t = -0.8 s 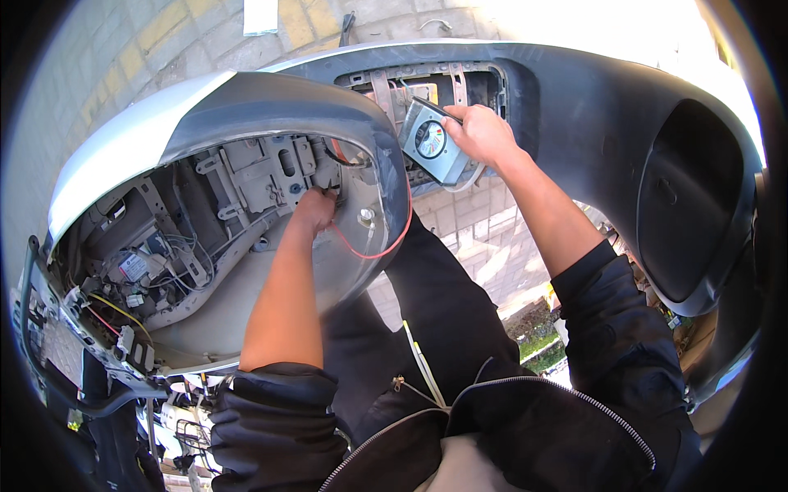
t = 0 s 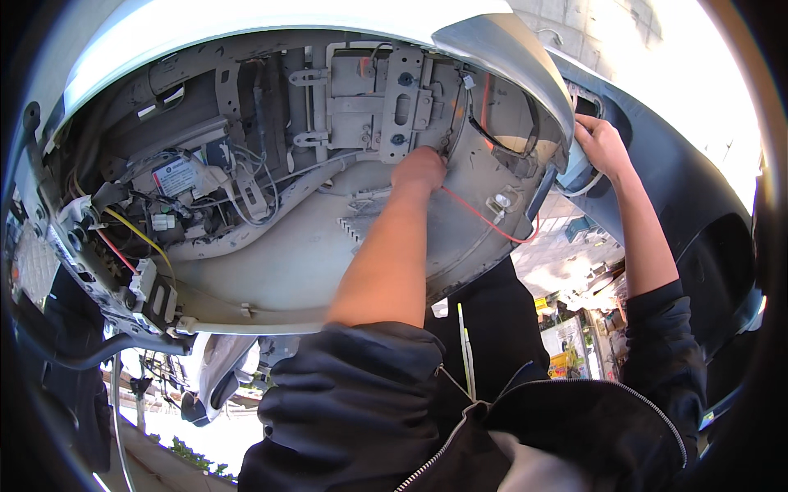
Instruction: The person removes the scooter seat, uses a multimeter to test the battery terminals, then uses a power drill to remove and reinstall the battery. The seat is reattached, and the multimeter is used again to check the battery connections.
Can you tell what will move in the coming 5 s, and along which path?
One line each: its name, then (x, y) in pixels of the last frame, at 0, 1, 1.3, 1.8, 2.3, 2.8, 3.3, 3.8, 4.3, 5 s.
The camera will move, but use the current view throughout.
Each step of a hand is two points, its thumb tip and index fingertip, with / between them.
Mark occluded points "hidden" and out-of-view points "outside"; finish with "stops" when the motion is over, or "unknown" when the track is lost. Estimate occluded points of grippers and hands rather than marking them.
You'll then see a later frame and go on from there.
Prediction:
blue analog battery tester meter: (575, 160) (588, 188) (587, 192) (592, 195) (588, 198) (586, 198) (589, 200) (585, 202) (581, 203) (581, 207)
red test lead with probe: (490, 223) (507, 225) (509, 225) (512, 225) (507, 229) (504, 225) stops
left hand: (441, 161)/(431, 164) (449, 164)/(450, 164) unknown
right hand: (573, 124)/(573, 118) (595, 135)/(595, 127) (592, 139)/(592, 134) (598, 143)/(599, 136) (597, 149)/(592, 137) (595, 154)/(588, 139) (599, 155)/(591, 138) (590, 154)/(588, 146) stops

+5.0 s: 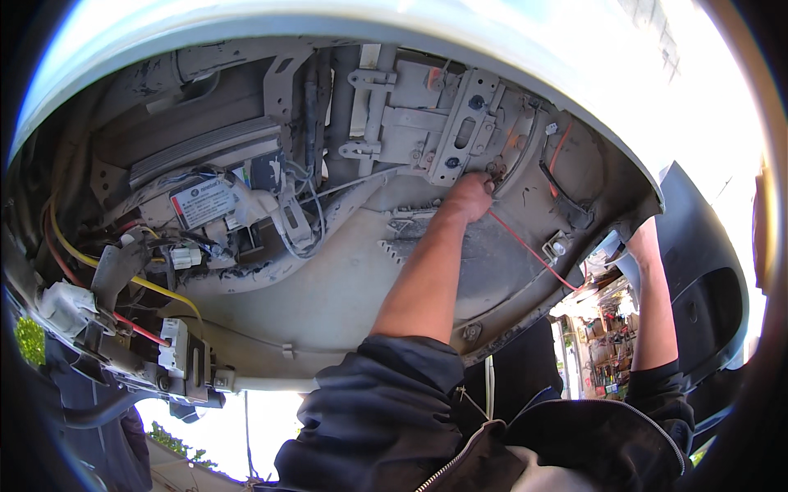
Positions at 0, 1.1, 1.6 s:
blue analog battery tester meter: (607, 248) (607, 243) (591, 197)
red test lead with probe: (533, 253) (535, 258) (474, 265)
left hand: (490, 185)/(489, 183) (493, 190)/(491, 186) (466, 175)/(459, 165)

